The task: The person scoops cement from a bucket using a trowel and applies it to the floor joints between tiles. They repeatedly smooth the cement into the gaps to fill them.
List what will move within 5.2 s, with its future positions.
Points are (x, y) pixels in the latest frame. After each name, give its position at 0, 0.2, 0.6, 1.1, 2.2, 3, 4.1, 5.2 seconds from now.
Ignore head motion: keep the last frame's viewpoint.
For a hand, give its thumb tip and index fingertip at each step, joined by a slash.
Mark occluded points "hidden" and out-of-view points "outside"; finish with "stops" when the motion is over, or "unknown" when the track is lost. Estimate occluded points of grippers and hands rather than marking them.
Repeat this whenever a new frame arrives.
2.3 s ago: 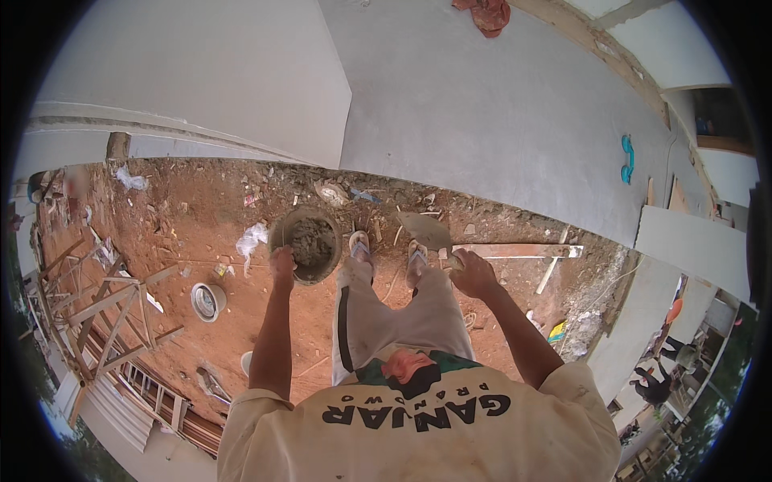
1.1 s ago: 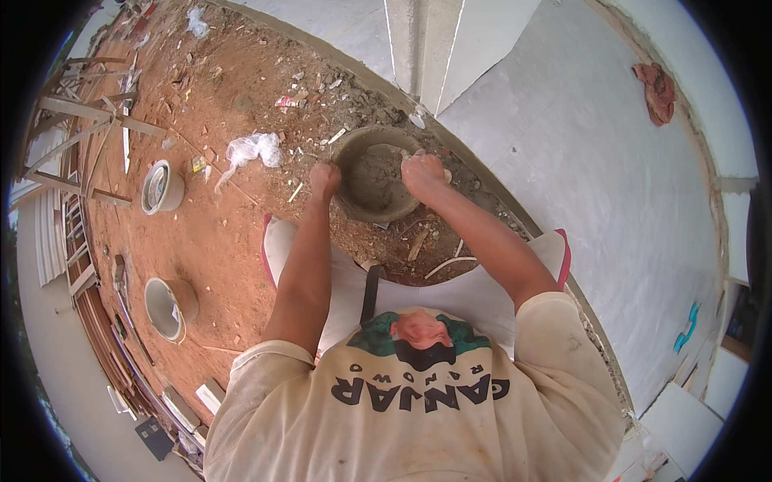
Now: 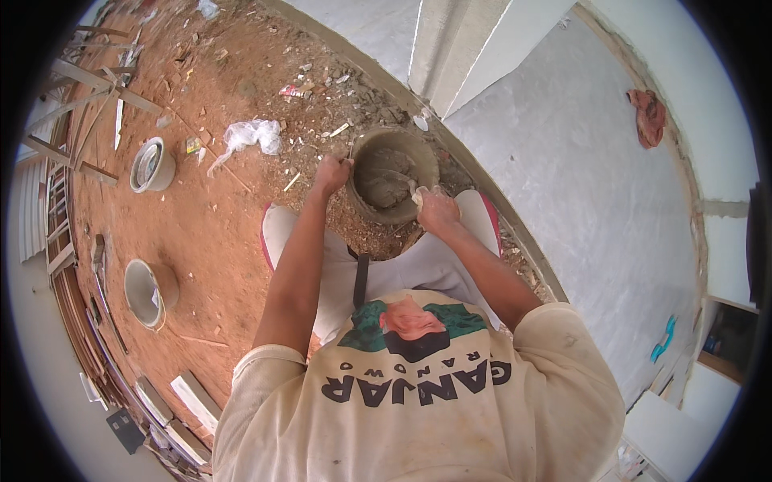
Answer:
bucket of cement: (392, 176) (393, 174) (398, 178) (378, 171) stops
wooden-handled trowel: (403, 183) (396, 195) (398, 194) (409, 183) (485, 134) (461, 134) (501, 111) (535, 123)
left hand: (351, 159)/(348, 155) (351, 159)/(347, 153) (356, 166)/(350, 160) (328, 162)/(325, 161) (292, 182)/(280, 172) (297, 177)/(285, 169) stops
right hand: (420, 206)/(423, 196) (418, 212)/(421, 203) (408, 213)/(411, 207) (422, 212)/(418, 207) (456, 134)/(466, 139) (445, 139)/(446, 142) (469, 112)/(480, 115) (509, 123)/(514, 124)

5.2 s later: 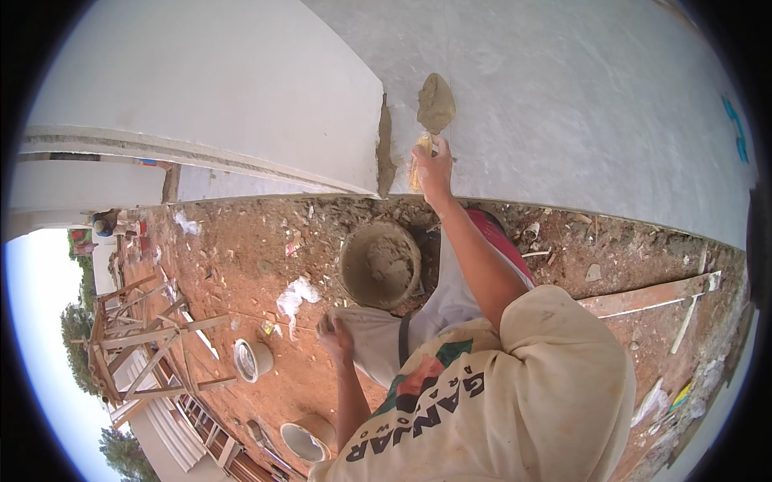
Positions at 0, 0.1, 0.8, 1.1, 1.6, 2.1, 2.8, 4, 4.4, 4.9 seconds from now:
wooden-handled trowel: (433, 118) (448, 109) (417, 122) (402, 129) (417, 115) (395, 104) (394, 132) (394, 117) (393, 119) (401, 122)
right hand: (414, 147)/(423, 138) (418, 136)/(434, 127) (402, 139)/(407, 135) (392, 148)/(393, 149) (407, 137)/(410, 134) (375, 129)/(387, 123) (409, 137)/(395, 147) (407, 118)/(401, 133) (403, 122)/(399, 137) (414, 123)/(406, 138)

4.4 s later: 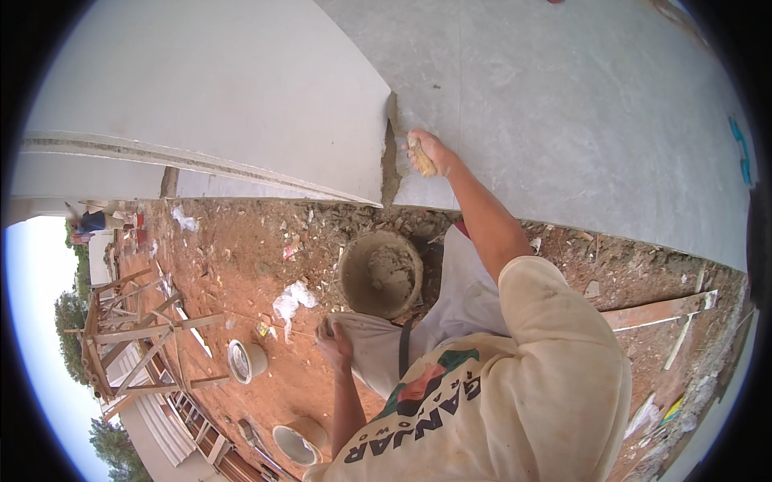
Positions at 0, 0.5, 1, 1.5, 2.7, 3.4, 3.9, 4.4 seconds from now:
wooden-handled trowel: (399, 128) (407, 131) (397, 139) (403, 143) (399, 176) (395, 220) (383, 295) (417, 223)
left hand: (336, 322)/(325, 319) (336, 322)/(325, 319) (339, 319)/(327, 315) (338, 320)/(327, 318) (338, 320)/(327, 316) (335, 323)/(326, 318) (334, 321)/(324, 318) (350, 296)/(338, 289)
right hand: (409, 132)/(404, 147) (421, 133)/(412, 148) (407, 144)/(399, 160) (417, 145)/(407, 158) (415, 178)/(407, 192) (425, 235)/(418, 256) (405, 302)/(414, 304) (432, 237)/(426, 246)

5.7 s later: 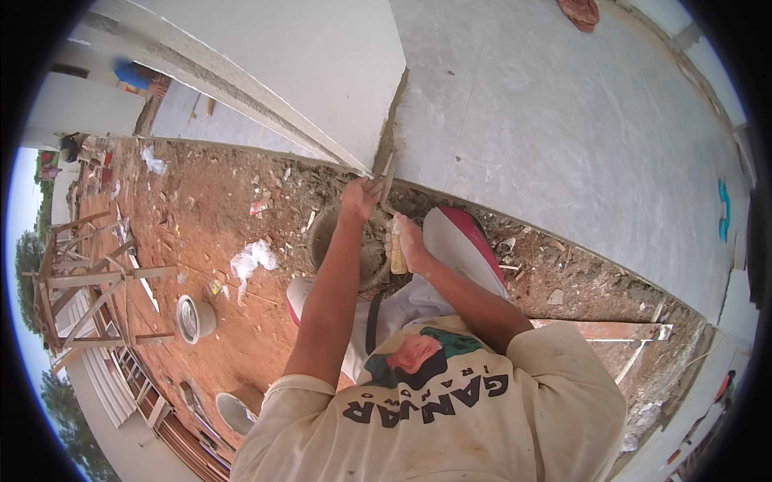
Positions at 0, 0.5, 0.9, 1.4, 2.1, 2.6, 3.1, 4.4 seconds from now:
wooden-handled trowel: (387, 200) (378, 198) (371, 195) (375, 188) (382, 195) (372, 196) (373, 205) (390, 173)
left hand: (365, 179)/(368, 177) (362, 179)/(365, 170) (360, 176)/(363, 171) (362, 175)/(367, 172) (352, 181)/(355, 178) (312, 237)/(313, 232) (335, 258)/(326, 252) (299, 286)/(289, 278)
right hand: (398, 213)/(389, 226) (387, 213)/(378, 226) (380, 208)/(371, 222) (391, 209)/(381, 224) (394, 211)/(385, 225) (383, 213)/(376, 227) (380, 219)/(375, 232) (398, 184)/(390, 197)

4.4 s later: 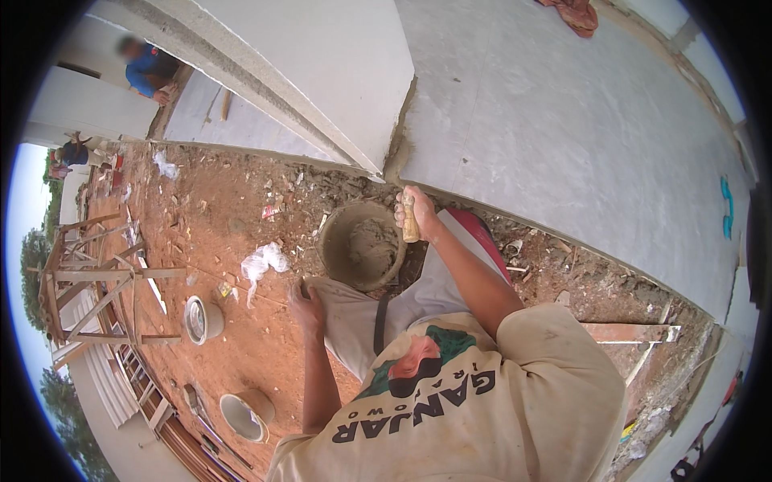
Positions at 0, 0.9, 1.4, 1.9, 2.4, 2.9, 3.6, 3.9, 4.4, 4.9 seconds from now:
wooden-handled trowel: (398, 176) (394, 254) (399, 203) (388, 201) (387, 201) (396, 220) (419, 202) (410, 196) (399, 191) (413, 201)
right hand: (406, 186)/(398, 198) (414, 263)/(419, 272) (412, 213)/(409, 226) (398, 212)/(394, 224) (400, 212)/(395, 225) (410, 231)/(411, 240) (435, 231)/(441, 216) (426, 225)/(433, 211) (414, 227)/(420, 212) (433, 234)/(435, 216)

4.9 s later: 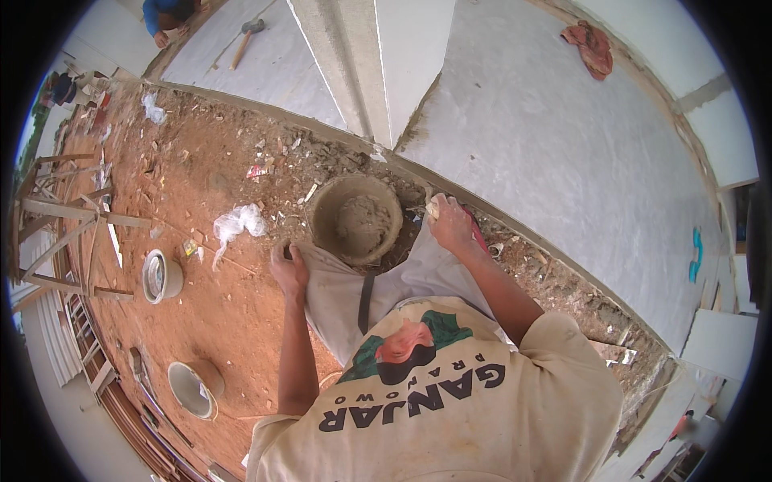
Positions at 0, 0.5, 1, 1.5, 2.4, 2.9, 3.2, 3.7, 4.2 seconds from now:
wooden-handled trowel: (420, 183) (421, 178) (417, 172) (420, 170) (424, 190) (393, 180) (386, 176) (381, 176) (397, 174)
left hand: (292, 245)/(288, 241) (293, 245)/(289, 240) (292, 245)/(288, 240) (292, 245)/(289, 240) (316, 219)/(312, 213) (367, 134)/(369, 150) (361, 135)/(368, 150) (359, 130)/(370, 145) (359, 129)/(369, 150)
right hand: (432, 219)/(438, 202) (431, 206)/(437, 192) (426, 200)/(436, 186) (429, 201)/(438, 185) (434, 214)/(432, 213) (399, 193)/(390, 200) (390, 193)/(380, 199) (386, 185)/(375, 194) (403, 180)/(393, 188)

